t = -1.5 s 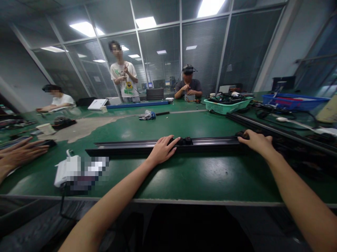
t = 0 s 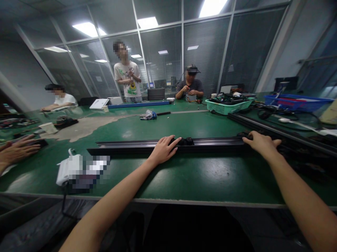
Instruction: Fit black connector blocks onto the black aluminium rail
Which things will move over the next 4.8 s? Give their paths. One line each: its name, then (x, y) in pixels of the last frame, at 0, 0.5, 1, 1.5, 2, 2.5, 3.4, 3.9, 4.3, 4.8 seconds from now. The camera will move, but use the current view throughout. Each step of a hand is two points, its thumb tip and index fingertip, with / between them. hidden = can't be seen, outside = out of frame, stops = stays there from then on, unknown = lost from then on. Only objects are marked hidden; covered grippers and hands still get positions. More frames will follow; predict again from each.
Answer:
black connector block: (250, 137) (253, 137) (255, 137) (258, 136) (260, 136) (266, 136) (269, 131) (268, 132) hidden hidden
right hand: (243, 137)/(248, 138) (247, 136)/(254, 137) (248, 136)/(255, 137) (251, 135)/(259, 137) (255, 135)/(263, 137) (261, 135)/(269, 138) (264, 130)/(270, 128) (265, 133)/(267, 129) (250, 130)/(250, 125) (217, 144)/(211, 138)

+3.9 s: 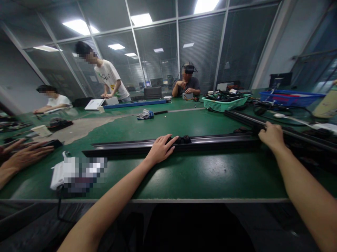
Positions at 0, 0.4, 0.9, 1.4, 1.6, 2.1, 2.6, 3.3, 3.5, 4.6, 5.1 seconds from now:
black connector block: (186, 139) (186, 139) (186, 139) (186, 139) (186, 139) (191, 139) (194, 138) (196, 138) (196, 138) (199, 137) (199, 137)
left hand: (174, 148)/(178, 137) (174, 148)/(178, 137) (171, 143)/(170, 135) (171, 144)/(170, 137) (171, 145)/(170, 137) (173, 147)/(175, 137) (175, 150)/(179, 139) stops
right hand: (261, 129)/(263, 125) (246, 127)/(246, 122) (214, 142)/(208, 135) (189, 142)/(200, 140) (184, 143)/(197, 140) (188, 140)/(197, 132) (191, 138)/(195, 137) (192, 137)/(195, 138) stops

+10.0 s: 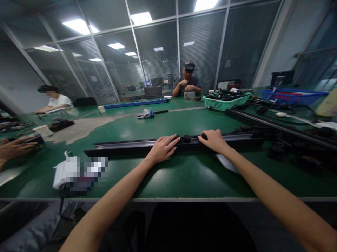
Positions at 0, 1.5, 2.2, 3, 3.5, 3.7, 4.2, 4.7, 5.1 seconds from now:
black connector block: (204, 137) (207, 136) (208, 136) (209, 136) (209, 136) stops
right hand: (199, 137)/(202, 138) (201, 136)/(204, 137) (203, 136)/(206, 137) (203, 137)/(206, 137) (204, 137)/(206, 137) (204, 137)/(206, 137) (204, 137)/(207, 137) (205, 136)/(209, 138) (206, 136)/(209, 137)

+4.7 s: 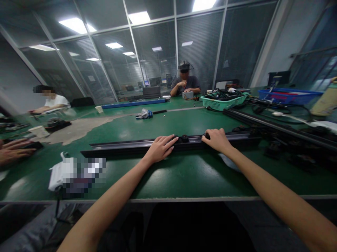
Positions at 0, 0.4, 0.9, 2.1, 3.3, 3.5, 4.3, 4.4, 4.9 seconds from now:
black connector block: (207, 136) (209, 135) (209, 135) (213, 134) stops
right hand: (203, 136)/(206, 137) (204, 136)/(207, 137) (204, 136)/(207, 137) (208, 136)/(210, 136) (208, 137)/(212, 136) stops

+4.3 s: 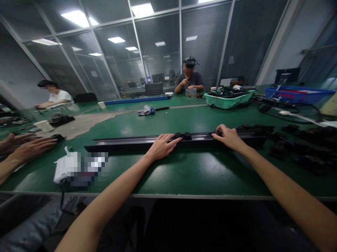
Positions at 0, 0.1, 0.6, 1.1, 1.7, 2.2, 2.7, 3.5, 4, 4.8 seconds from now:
black connector block: (219, 132) (219, 132) (219, 132) (220, 132) (223, 132) (224, 132) (226, 131) (226, 131) stops
right hand: (213, 134)/(217, 132) (213, 134)/(217, 132) (214, 133)/(217, 133) (215, 133)/(218, 132) (217, 133)/(221, 132) (218, 133)/(222, 132) (219, 133)/(224, 132) (221, 133)/(225, 132) stops

